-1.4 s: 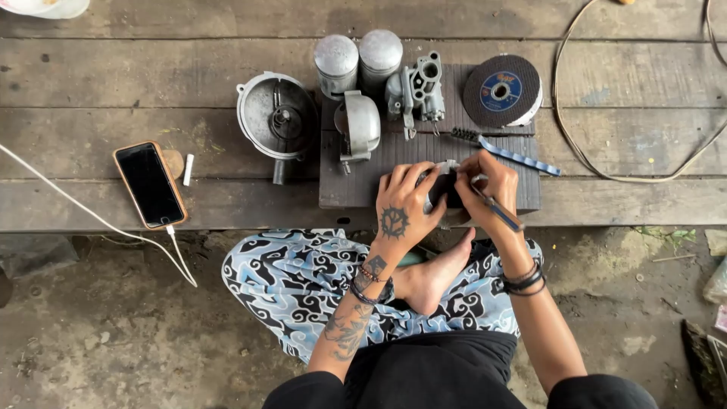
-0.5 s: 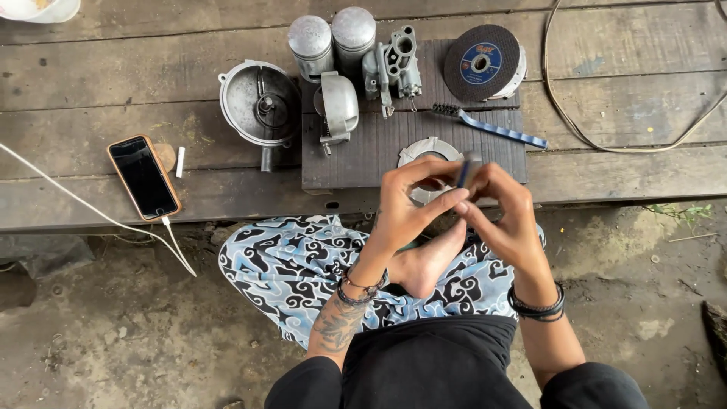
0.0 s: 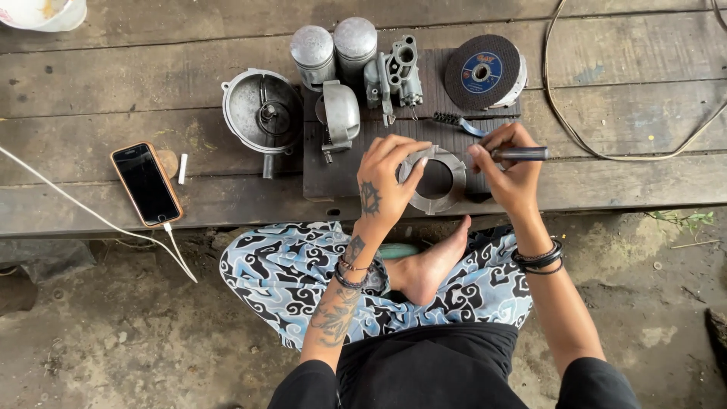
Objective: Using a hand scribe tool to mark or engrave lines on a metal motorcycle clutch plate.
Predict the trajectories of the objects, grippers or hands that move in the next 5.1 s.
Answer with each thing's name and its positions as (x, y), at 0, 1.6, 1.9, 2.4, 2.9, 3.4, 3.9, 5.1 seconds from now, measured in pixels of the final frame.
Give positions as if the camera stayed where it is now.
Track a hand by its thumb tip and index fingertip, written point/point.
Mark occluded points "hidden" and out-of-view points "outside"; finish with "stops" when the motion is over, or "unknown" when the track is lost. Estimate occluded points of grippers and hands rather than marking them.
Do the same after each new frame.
metal scribe tool with dark handle: (513, 153) (488, 174) (489, 167) (486, 162) (489, 157) (489, 152) (492, 154) (483, 162)
silver ring-shaped clutch plate: (432, 180) (420, 162) stops
left hand: (424, 154)/(428, 143) (452, 224)/(455, 239) (466, 281)/(469, 231) (470, 278)/(475, 229) (464, 213)/(460, 232) (472, 216)/(465, 231) (439, 274)/(476, 230) (422, 265)/(462, 232)
right hand: (475, 144)/(488, 150) (452, 160)/(443, 155) (453, 154)/(443, 148) (451, 154)/(444, 147) (452, 149)/(445, 142) (453, 146)/(445, 138) (454, 143)/(448, 137) (447, 149)/(441, 147)

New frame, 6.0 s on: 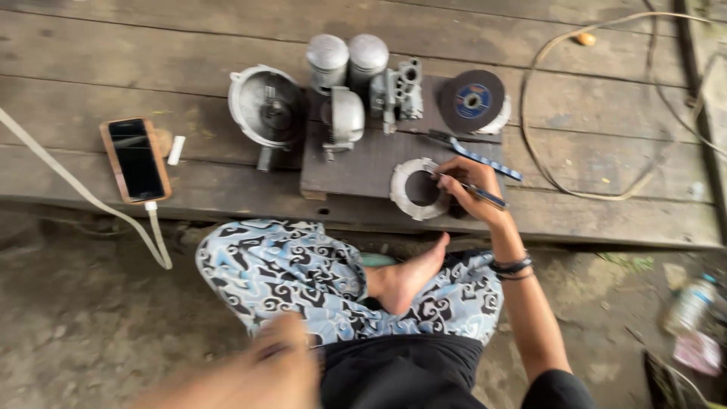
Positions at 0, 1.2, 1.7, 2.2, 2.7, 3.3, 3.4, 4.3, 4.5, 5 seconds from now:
metal scribe tool with dark handle: (476, 192) (486, 174) (489, 174) (469, 191) (494, 183) (477, 207) (476, 208) (467, 206) (465, 208) (463, 212)
left hand: (406, 285)/(429, 250) (361, 278)/(369, 258) (392, 278)/(396, 262) (418, 255)/(422, 244) (425, 201)/(418, 179) (421, 199)/(417, 177) (421, 198)/(417, 176) (433, 217)/(416, 179) stops
right hand: (444, 174)/(437, 169) (447, 164)/(440, 159) (449, 165)/(442, 160) (434, 178)/(432, 169) (441, 181)/(446, 177) (438, 181)/(448, 186) stops

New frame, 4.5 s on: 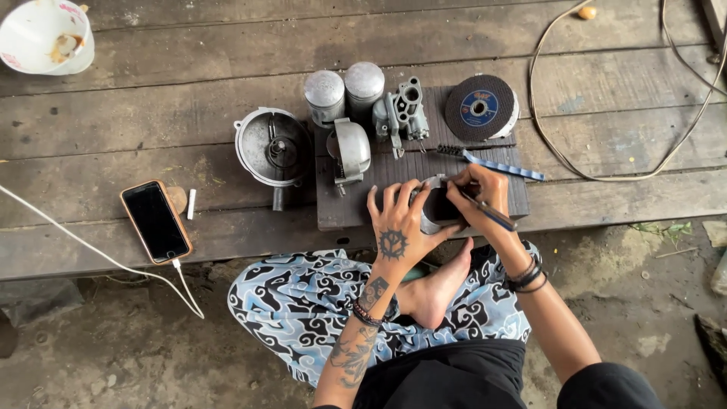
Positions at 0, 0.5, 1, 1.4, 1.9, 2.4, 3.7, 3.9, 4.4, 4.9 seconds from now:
metal scribe tool with dark handle: (485, 209) (483, 214) (485, 219) (482, 221) (577, 252) (588, 260) (523, 224) (529, 218) (530, 221) (494, 206)
silver ring-shaped clutch plate: (440, 204) (439, 206) (441, 206) (441, 204) (445, 206) (459, 216) (460, 205) (454, 211) (446, 219) (440, 219)
left hand: (455, 224)/(429, 188) (454, 225)/(429, 188) (452, 224)/(432, 188) (453, 224)/(432, 189) (458, 225)/(432, 191) (450, 212)/(448, 193) (444, 187)/(465, 174) (433, 195)/(455, 177) (430, 201)/(437, 190) (432, 197)/(434, 190)
right hand: (450, 186)/(460, 188) (451, 188)/(460, 192) (452, 191)/(460, 194) (453, 188)/(461, 194) (523, 217)/(525, 233) (553, 223)/(527, 217) (493, 203)/(494, 190) (488, 221)/(498, 170) (502, 216)/(484, 202) (495, 225)/(477, 208)

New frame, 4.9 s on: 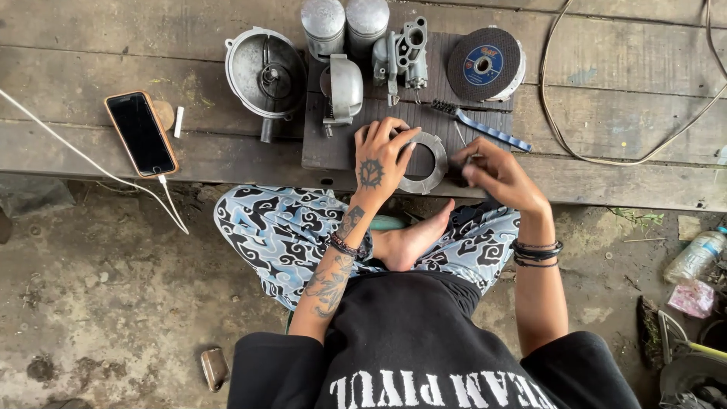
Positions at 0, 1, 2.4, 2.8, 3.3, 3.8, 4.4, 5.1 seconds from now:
metal scribe tool with dark handle: (471, 157) (449, 152) (472, 170) (493, 185) (489, 167) (478, 175) (484, 165) (463, 172)
left hand: (414, 138)/(417, 131) (410, 139)/(415, 134) (410, 139)/(415, 133) (414, 138)/(417, 133) (423, 141)/(408, 138) (368, 140)/(383, 137) (420, 146)/(421, 137) (420, 139)/(410, 138)
right hand: (468, 176)/(455, 155) (463, 160)/(457, 157) (476, 155)/(467, 134) (464, 153)/(458, 150) (456, 144)/(455, 136) (447, 152)/(449, 150) (460, 143)/(449, 137) (438, 148)/(439, 145)

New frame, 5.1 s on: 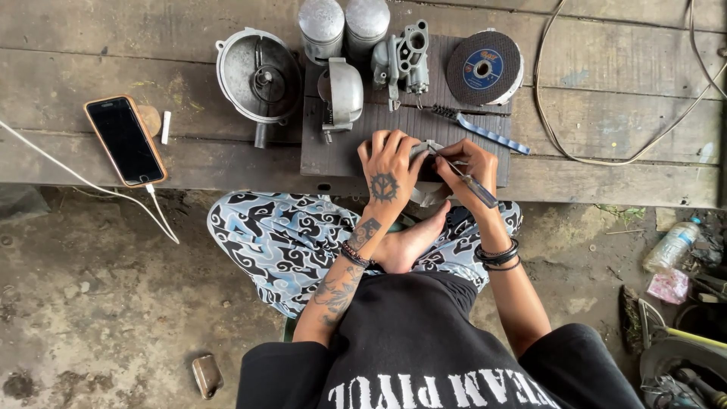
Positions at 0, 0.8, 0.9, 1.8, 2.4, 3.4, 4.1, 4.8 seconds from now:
metal scribe tool with dark handle: (469, 182) (493, 169) (491, 168) (481, 177) (480, 164) (477, 178) stops

